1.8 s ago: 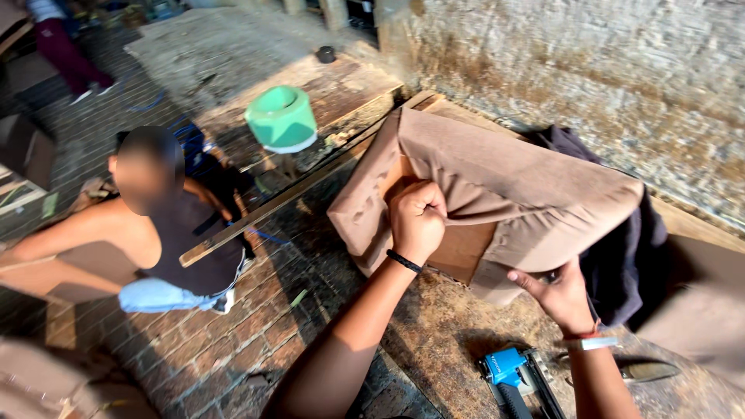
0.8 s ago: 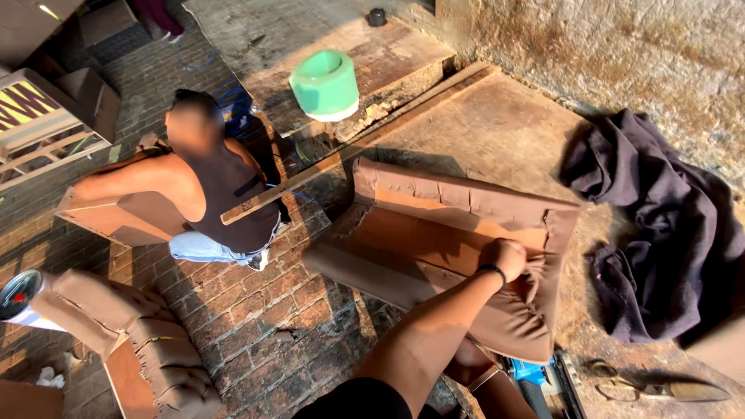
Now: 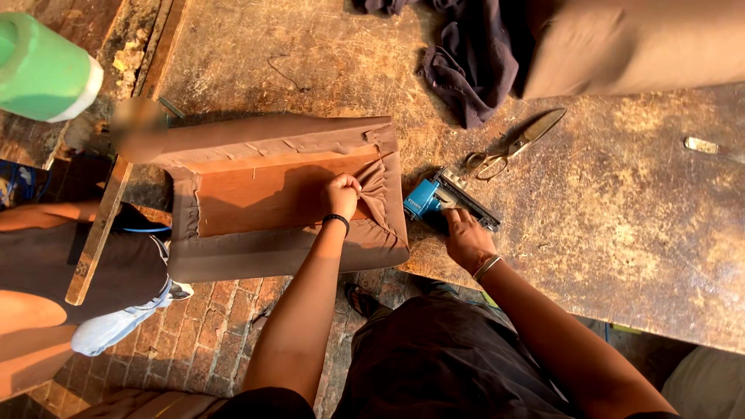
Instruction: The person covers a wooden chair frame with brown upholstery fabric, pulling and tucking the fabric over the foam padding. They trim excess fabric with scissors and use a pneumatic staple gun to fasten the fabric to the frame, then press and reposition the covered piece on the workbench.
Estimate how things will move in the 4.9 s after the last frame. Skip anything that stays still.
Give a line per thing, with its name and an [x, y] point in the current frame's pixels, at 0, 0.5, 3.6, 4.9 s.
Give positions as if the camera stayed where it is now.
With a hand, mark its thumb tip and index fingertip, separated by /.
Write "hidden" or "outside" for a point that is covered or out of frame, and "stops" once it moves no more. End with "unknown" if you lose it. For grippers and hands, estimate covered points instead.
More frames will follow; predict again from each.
blue pneumatic staple gun: [445, 206] [492, 239] [487, 233] [487, 233]
large metal scissors: [514, 147] [514, 147] [514, 147] [529, 141]
left hand: [352, 186]/[361, 185] [367, 190]/[365, 183] unknown
right hand: [446, 235]/[441, 209] [495, 261]/[501, 243] [400, 280]/[402, 264] [502, 143]/[504, 143]

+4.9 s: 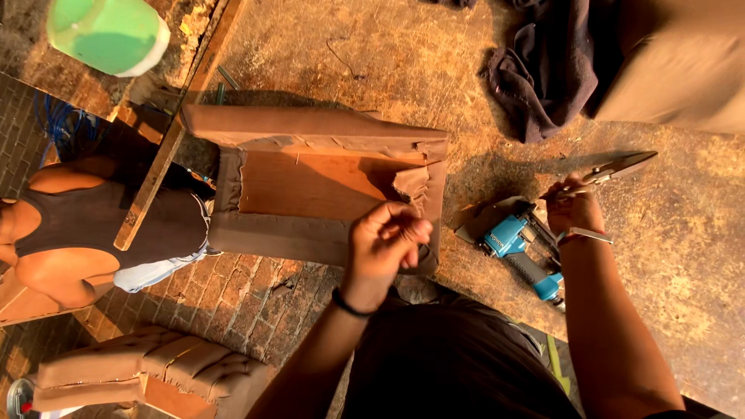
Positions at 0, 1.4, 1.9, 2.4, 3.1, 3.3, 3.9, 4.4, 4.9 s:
brown upholstered chair panel: [326, 189] [325, 194] [324, 195] [322, 197] stops
large metal scissors: [600, 176] [407, 299] [410, 289] [418, 276] [415, 275] [422, 272] [422, 260] [421, 267] [447, 284]
brown fabric offcut: hidden [413, 198] [407, 200] [405, 203] [401, 217] [404, 217] [399, 215] [356, 202] [365, 200]
left hand: [424, 224]/[420, 220] [422, 232]/[403, 234] [410, 228]/[397, 242] [406, 232]/[393, 246] [398, 242]/[387, 254] [401, 247]/[388, 260] [388, 239]/[382, 248] [340, 193]/[340, 200] [355, 218]/[339, 220]
right hand: [567, 171]/[568, 171] [424, 322]/[398, 332] [402, 311]/[396, 329] [406, 301]/[403, 319] [401, 299]/[396, 315] [423, 292]/[407, 307] [418, 280]/[410, 298] [415, 289]/[416, 310] [446, 304]/[444, 329]

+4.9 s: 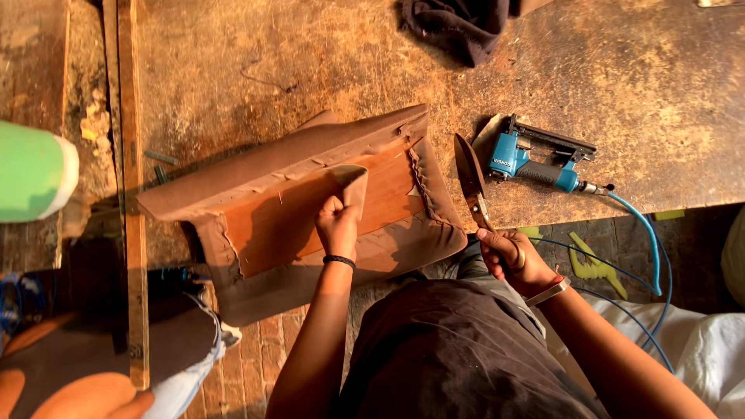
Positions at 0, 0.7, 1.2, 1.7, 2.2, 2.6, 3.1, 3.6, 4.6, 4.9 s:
brown upholstered chair panel: [314, 212] [314, 212] [314, 212] [302, 200] [303, 198] [306, 199] [307, 207] stops
large metal scissors: [477, 204] [471, 214] [506, 152] [434, 115] [408, 118] [394, 127] [390, 144] [406, 199] [607, 156] [649, 101]
brown fabric offcut: [352, 186] [377, 230] [412, 225] [424, 219] [419, 218] [415, 216] [419, 221] [408, 238] [486, 216] [484, 223]
left hand: [352, 208]/[339, 218] [373, 188]/[376, 195] [390, 174]/[387, 170] [368, 133]/[370, 136] [376, 141]/[379, 146] [388, 154]/[389, 158] [381, 185]/[381, 191] [401, 242]/[395, 236] [475, 193]/[461, 202] [490, 191]/[467, 202]
right hand: [481, 232]/[492, 255] [476, 246]/[489, 265] [529, 179]/[549, 186] [474, 124]/[479, 122] [446, 123]/[456, 124] [428, 140]/[446, 135] [422, 162]/[446, 152] [426, 227]/[442, 233] [583, 165]/[582, 178] [619, 120]/[614, 127]

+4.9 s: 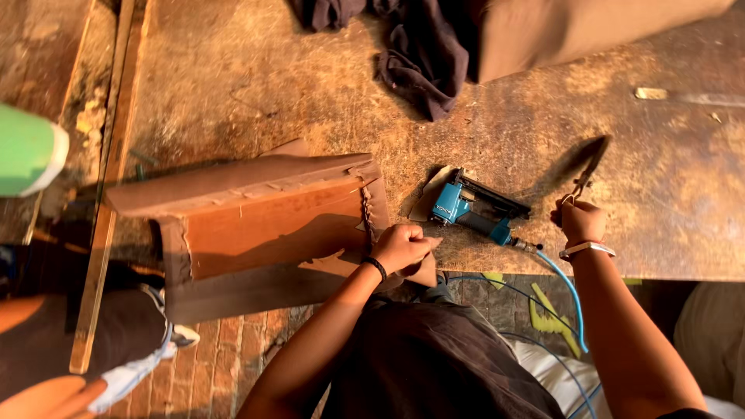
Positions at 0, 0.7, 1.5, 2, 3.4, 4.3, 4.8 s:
brown upholstered chair panel: [268, 233] [268, 233] [268, 233] [274, 231] [233, 174] [278, 190] [271, 183]
large metal scissors: [581, 184] [562, 174] stops
brown fabric offcut: [421, 270] [330, 315] hidden hidden hidden hidden hidden
left hand: [432, 241]/[410, 248] [353, 273]/[358, 276] [292, 281]/[298, 276] [300, 269]/[306, 264] [189, 158]/[196, 136] [274, 252]/[266, 186] [274, 204]/[265, 174]
right hand: [556, 195]/[554, 200] [416, 238]/[415, 237] [347, 286]/[352, 276] [376, 229]/[375, 218] [404, 144]/[409, 147] [385, 247]/[410, 239] [292, 198]/[306, 167]

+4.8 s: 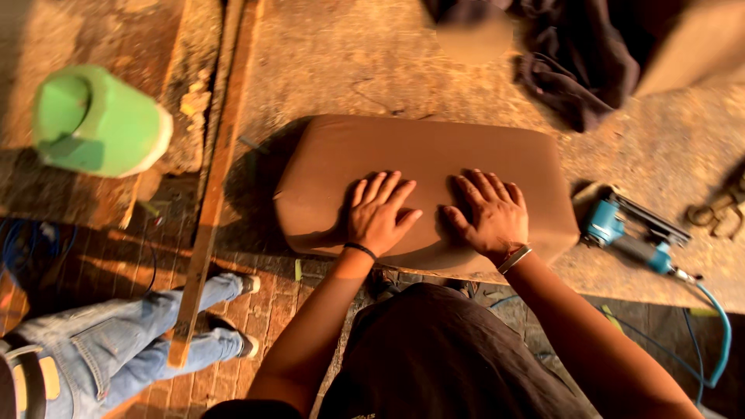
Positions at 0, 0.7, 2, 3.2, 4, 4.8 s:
brown upholstered chair panel: [425, 192] [424, 188] [426, 112] [424, 122] [427, 136] [392, 104]
left hand: [418, 214]/[409, 180] [308, 192]/[282, 171] [271, 178]/[258, 156] [287, 160]/[267, 153] [234, 128]/[261, 143] [309, 179]/[281, 174]
right hand: [448, 210]/[461, 176] [428, 196]/[442, 160] [594, 87]/[574, 91] [318, 80]/[359, 74] [272, 143]/[319, 117] [248, 112]/[233, 50]

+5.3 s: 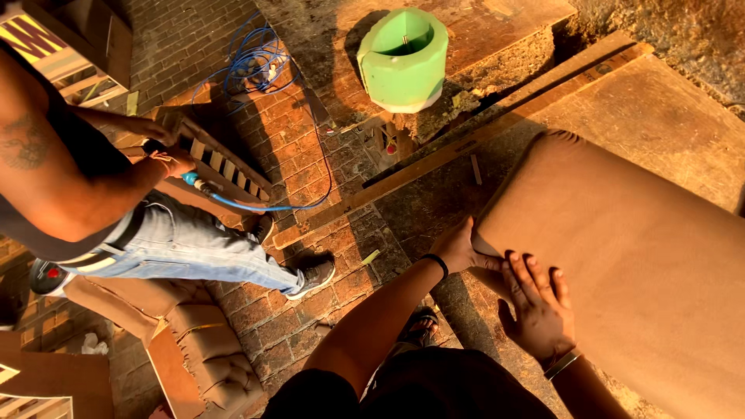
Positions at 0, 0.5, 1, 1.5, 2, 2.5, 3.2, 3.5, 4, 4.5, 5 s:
brown upholstered chair panel: [629, 274] [623, 249] [600, 254] [587, 251] [587, 246] [613, 254] [616, 267] [605, 282] [598, 370] [589, 369] [615, 364]
left hand: [502, 271]/[479, 223] [504, 267]/[479, 225] [492, 267]/[471, 249] [490, 266]/[459, 249] [486, 265]/[455, 249] [497, 273]/[492, 237] [515, 237]/[514, 212] [507, 214]/[497, 190] [476, 360]/[491, 309] [473, 384]/[531, 350] [463, 350]/[492, 295]
right hand: [500, 299]/[503, 261] [561, 259]/[555, 235] [538, 258]/[540, 235] [535, 259]/[537, 234] [534, 252]/[536, 231] [533, 260]/[537, 237] [535, 294]/[548, 264] [527, 332]/[551, 300] outside [541, 413]/outside outside

